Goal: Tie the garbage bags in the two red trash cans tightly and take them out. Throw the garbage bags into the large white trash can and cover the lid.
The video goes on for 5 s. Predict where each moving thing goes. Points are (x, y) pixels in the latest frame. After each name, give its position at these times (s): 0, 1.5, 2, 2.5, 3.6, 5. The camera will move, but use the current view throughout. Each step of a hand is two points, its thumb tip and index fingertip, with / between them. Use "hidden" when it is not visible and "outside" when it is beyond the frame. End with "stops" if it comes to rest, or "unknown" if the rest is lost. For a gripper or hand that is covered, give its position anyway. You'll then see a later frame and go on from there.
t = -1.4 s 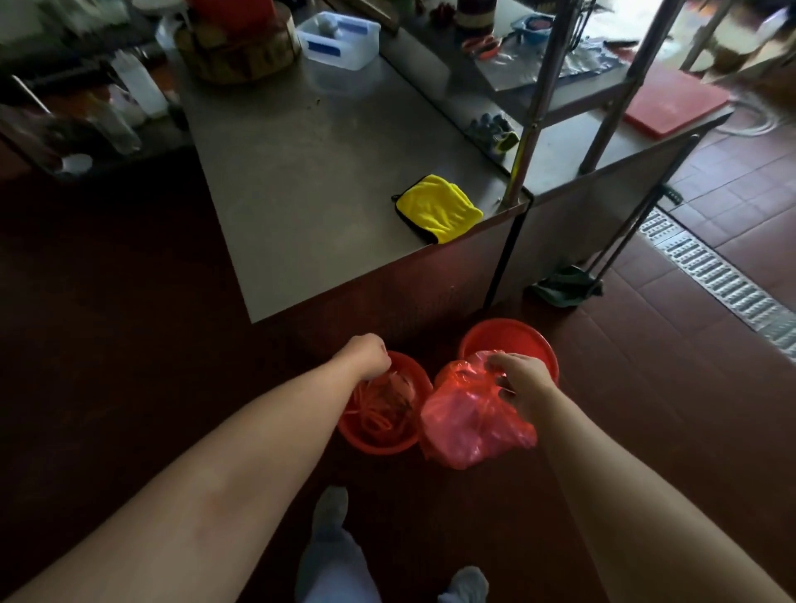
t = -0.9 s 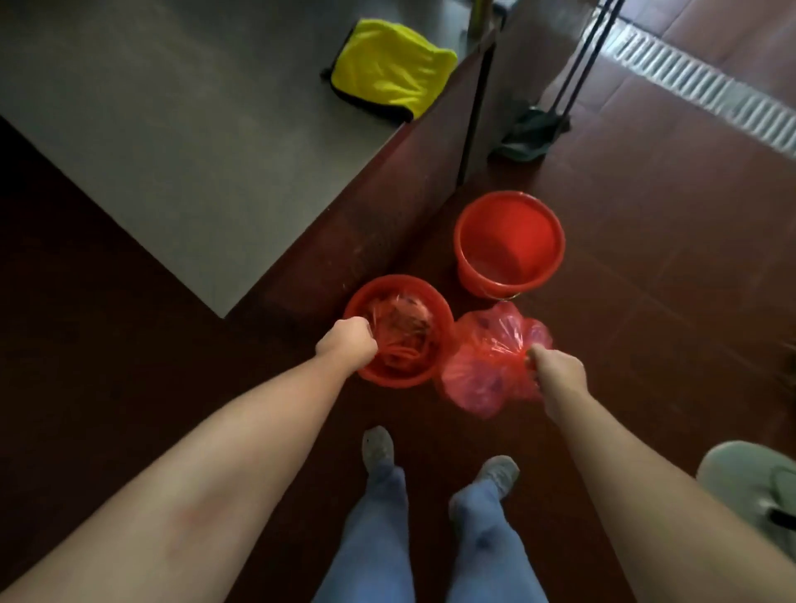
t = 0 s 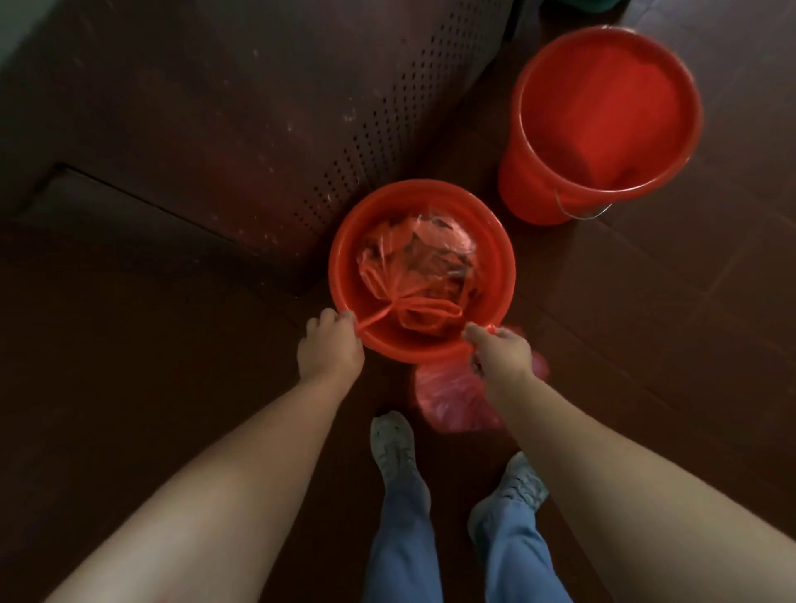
red garbage bag with pinkish contents: (466, 393) (483, 379) (502, 371) (580, 341) outside hidden
red garbage bag with dark scraps: (418, 271) (428, 258) (434, 259) (455, 254) outside hidden
left hand: (356, 338)/(353, 324) (442, 297)/(445, 285) (459, 306)/(446, 302) (432, 263)/(413, 271) outside unknown
right hand: (464, 329)/(468, 336) (500, 319)/(500, 325) (525, 327)/(523, 332) (600, 350)/(602, 364) outside unknown

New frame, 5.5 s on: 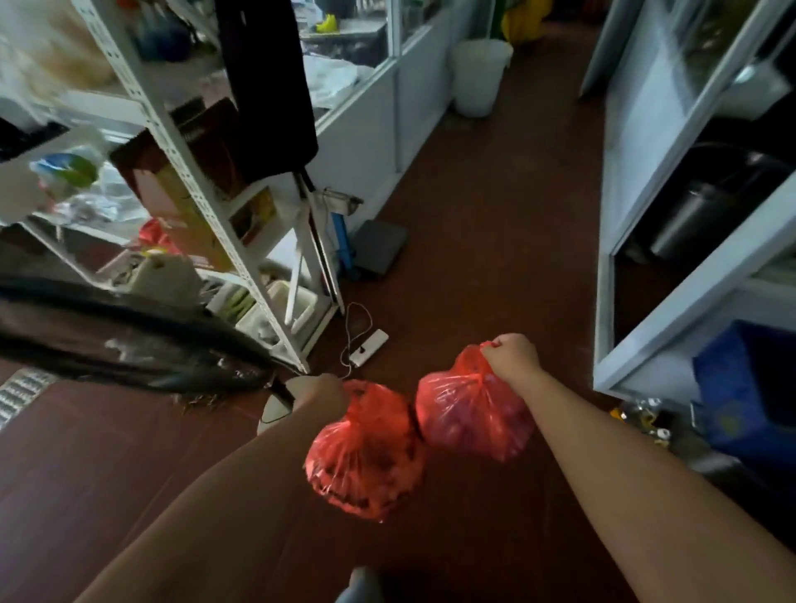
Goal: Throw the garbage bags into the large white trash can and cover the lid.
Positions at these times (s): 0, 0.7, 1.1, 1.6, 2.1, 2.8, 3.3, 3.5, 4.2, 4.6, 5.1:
red garbage bag with pinkish contents: (474, 409) (539, 254) (553, 177) (553, 106) (556, 71) (565, 38) (557, 17) (559, 10) outside outside outside
red garbage bag with dark scraps: (366, 453) (442, 235) (475, 168) (486, 115) (498, 71) (522, 43) (517, 20) (522, 13) outside outside outside
left hand: (344, 392)/(343, 393) (443, 192)/(444, 197) (472, 129)/(471, 134) (484, 78)/(483, 81) (498, 44)/(498, 43) (514, 18)/(513, 19) (518, 0)/(516, 5) outside outside outside outside
right hand: (485, 349)/(487, 363) (579, 196)/(574, 209) (569, 134)/(567, 140) (570, 69)/(568, 72) (575, 34)/(573, 38) (572, 10)/(570, 15) outside outside outside stops

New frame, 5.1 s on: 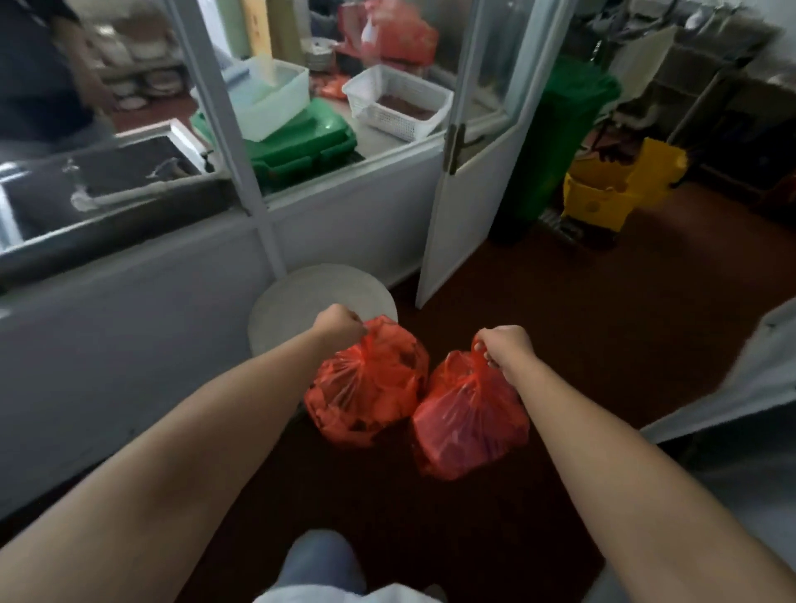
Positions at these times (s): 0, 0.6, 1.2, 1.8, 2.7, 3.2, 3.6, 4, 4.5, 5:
red garbage bag with pinkish contents: (468, 416) (457, 361) (448, 349) (425, 356) (408, 401) (414, 401) (416, 401) stops
red garbage bag with dark scraps: (367, 382) (385, 384) (396, 361) (365, 382) (354, 413) (360, 417) (362, 414) (380, 394) stops
round white trash can lid: (321, 315) (321, 315) (321, 315) (321, 315) (321, 315) (321, 315) (321, 315) (321, 315) (332, 325) (327, 334)
left hand: (367, 329)/(364, 338) (371, 351)/(369, 356) (371, 367)/(371, 372) (340, 399)/(342, 403) (343, 434)/(345, 435) (360, 426)/(359, 428) (367, 424)/(360, 426) (339, 387)/(335, 390) (338, 319)/(322, 318) (334, 319)/(319, 318)
right hand: (478, 346)/(475, 349) (469, 308)/(467, 318) (451, 304)/(451, 308) (425, 317)/(425, 320) (416, 378)/(414, 378) (416, 380)/(414, 381) (413, 380)/(416, 377) (406, 344)/(409, 339) (378, 314)/(376, 312) (379, 313)/(376, 312)

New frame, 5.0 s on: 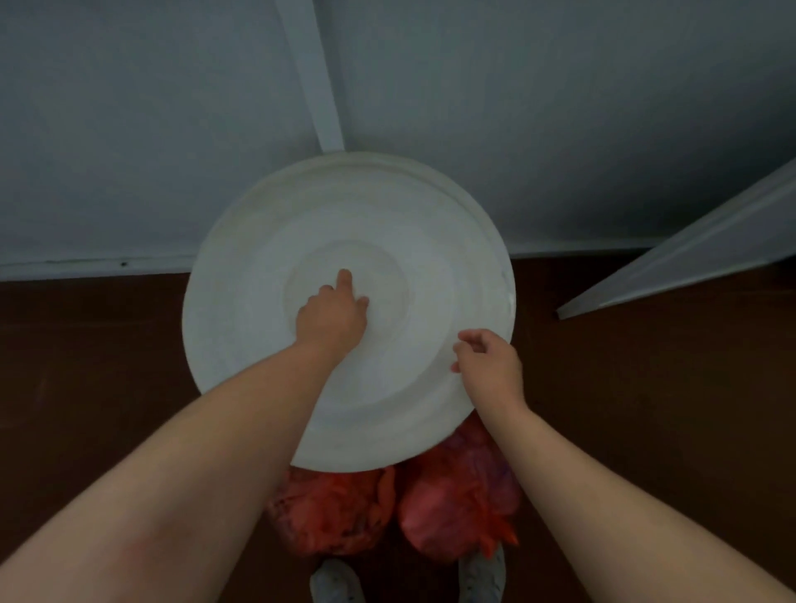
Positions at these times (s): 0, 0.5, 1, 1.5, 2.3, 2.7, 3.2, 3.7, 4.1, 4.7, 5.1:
red garbage bag with pinkish contents: (458, 495) (458, 495) (458, 495) (458, 495) (462, 493) (459, 532) outside outside (246, 476) (358, 314) (373, 348)
round white trash can lid: (348, 308) (296, 356) (170, 547) outside outside outside outside outside outside outside (61, 445)
left hand: (364, 296)/(341, 275) (322, 339)/(300, 312) (205, 533)/(168, 519) outside outside outside outside unknown
right hand: (461, 344)/(457, 337) (534, 391)/(523, 383) (513, 554)/(505, 549) outside (502, 528)/(501, 519) (496, 563)/(485, 551) outside unknown

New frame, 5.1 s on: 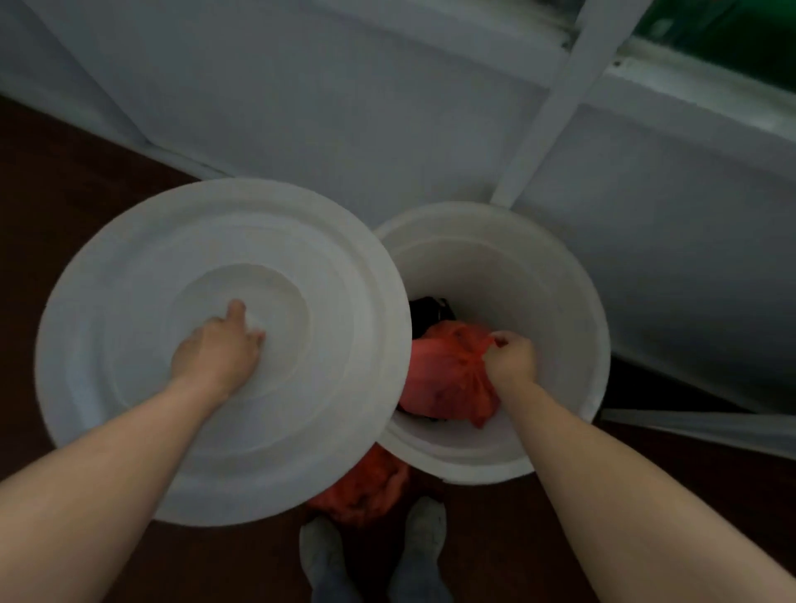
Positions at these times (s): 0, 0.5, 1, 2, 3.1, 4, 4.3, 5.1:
red garbage bag with pinkish contents: (448, 373) (433, 351) (433, 351) (433, 351) (433, 351) hidden hidden hidden
red garbage bag with dark scraps: (367, 487) (367, 487) (367, 487) (358, 455) (281, 489) (363, 379) (464, 362) (502, 358)
round white trash can lid: (225, 348) (200, 374) (52, 444) (157, 526) outside outside (32, 341) (280, 310)
left hand: (257, 332)/(234, 313) (238, 350)/(219, 330) (83, 416)/(67, 401) (187, 506)/(175, 487) outside outside (62, 300)/(43, 248) (319, 285)/(305, 255)
right hand: (491, 352)/(486, 344) (469, 350)/(462, 350) (348, 403)/(345, 397) (365, 488)/(378, 475) (207, 494)/(214, 508) (317, 225)/(336, 247) (502, 240)/(498, 258) (565, 314)/(552, 323)

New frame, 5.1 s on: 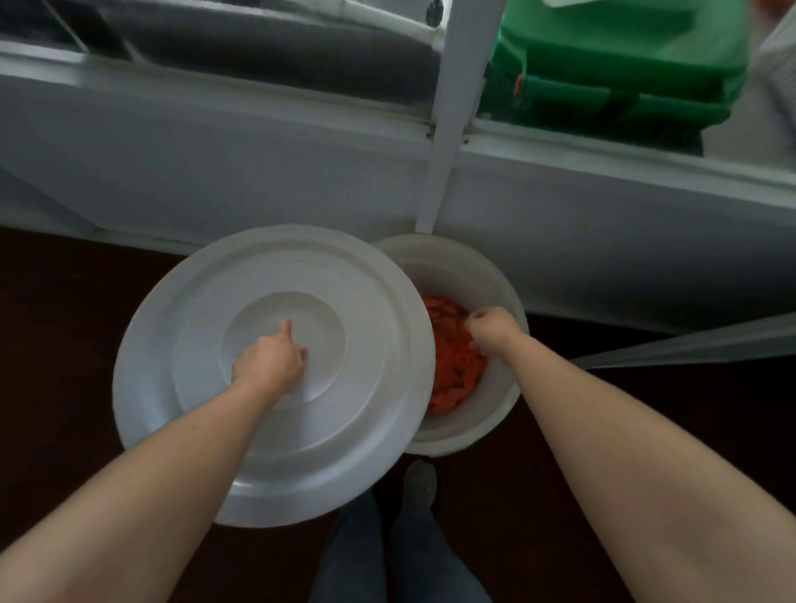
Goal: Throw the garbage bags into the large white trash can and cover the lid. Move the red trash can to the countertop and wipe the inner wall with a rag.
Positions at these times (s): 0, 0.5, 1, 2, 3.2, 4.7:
round white trash can lid: (275, 369) (356, 347) (413, 344) (425, 341) hidden hidden
left hand: (299, 346)/(284, 325) (378, 329)/(366, 309) (430, 339)/(421, 321) (409, 343)/(394, 327) outside outside
right hand: (472, 323)/(465, 331) (494, 342)/(492, 341) (511, 360)/(511, 353) (502, 353)/(506, 343) outside outside

